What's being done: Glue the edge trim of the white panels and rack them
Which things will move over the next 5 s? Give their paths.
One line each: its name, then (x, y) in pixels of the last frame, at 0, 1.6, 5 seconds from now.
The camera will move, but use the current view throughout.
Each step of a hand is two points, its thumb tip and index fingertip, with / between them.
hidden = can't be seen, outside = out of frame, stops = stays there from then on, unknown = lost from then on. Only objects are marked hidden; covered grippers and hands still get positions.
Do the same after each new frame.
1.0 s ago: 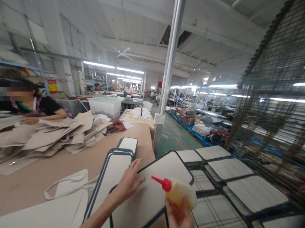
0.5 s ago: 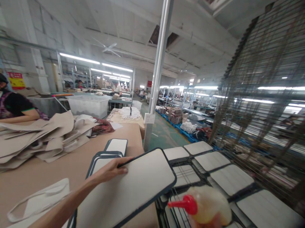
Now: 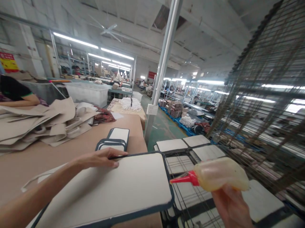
glue squeeze bottle with red nozzle: (217, 175) (212, 190) (219, 172)
white panel with dark edge trim: (114, 189) (110, 185) (127, 174)
left hand: (120, 165)/(130, 156) (111, 167)/(124, 156) (120, 160)/(125, 151)
right hand: (224, 177)/(222, 162) (212, 195)/(219, 180) (228, 170)/(217, 164)

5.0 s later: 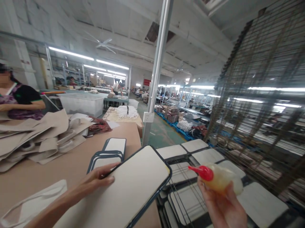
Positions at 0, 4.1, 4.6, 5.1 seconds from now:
glue squeeze bottle with red nozzle: (220, 179) (185, 183) (180, 178) (176, 174)
white panel with dark edge trim: (125, 190) hidden (132, 187) (128, 196)
right hand: (229, 178)/(217, 171) (191, 182)/(190, 180) unknown

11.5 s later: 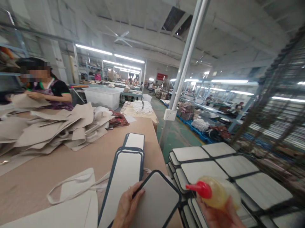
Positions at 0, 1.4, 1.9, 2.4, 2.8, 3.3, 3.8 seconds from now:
glue squeeze bottle with red nozzle: (217, 193) outside outside outside outside (267, 223) (245, 212)
white panel with dark edge trim: (152, 206) outside outside outside outside (143, 226) outside
left hand: (143, 187)/(145, 182) outside (172, 216)/(174, 215) (161, 193)/(163, 196) (153, 180)/(155, 177) (156, 177)/(151, 173) (152, 176)/(147, 177)
right hand: (229, 192)/(216, 186) outside/(276, 212) outside/(257, 212) outside/(269, 210) outside outside/(275, 218) (254, 222)/(252, 207)

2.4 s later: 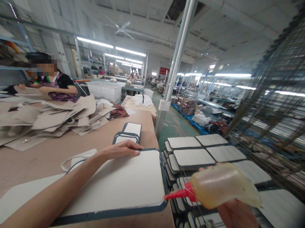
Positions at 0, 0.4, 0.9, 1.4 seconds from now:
glue squeeze bottle with red nozzle: (220, 186) (221, 188) (214, 172) (201, 167)
white panel with dark edge trim: (119, 185) (122, 182) (130, 177) (130, 180)
left hand: (142, 154)/(146, 159) (139, 148)/(143, 149) (141, 147)/(140, 147) (139, 146)/(136, 150)
right hand: (223, 190)/(222, 168) (221, 190)/(225, 180) (213, 176)/(222, 170) (203, 170)/(208, 165)

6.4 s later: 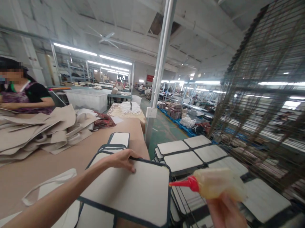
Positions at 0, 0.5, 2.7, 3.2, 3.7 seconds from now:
glue squeeze bottle with red nozzle: (217, 184) (212, 177) hidden (198, 180) (189, 184)
white panel with dark edge trim: (128, 188) (122, 196) (125, 191) (123, 194) (121, 195)
left hand: (136, 173)/(143, 166) (130, 176)/(139, 170) (130, 171)/(133, 170) (128, 173)/(131, 174) (127, 169)/(128, 171)
right hand: (222, 187)/(222, 177) (214, 182)/(216, 164) unknown

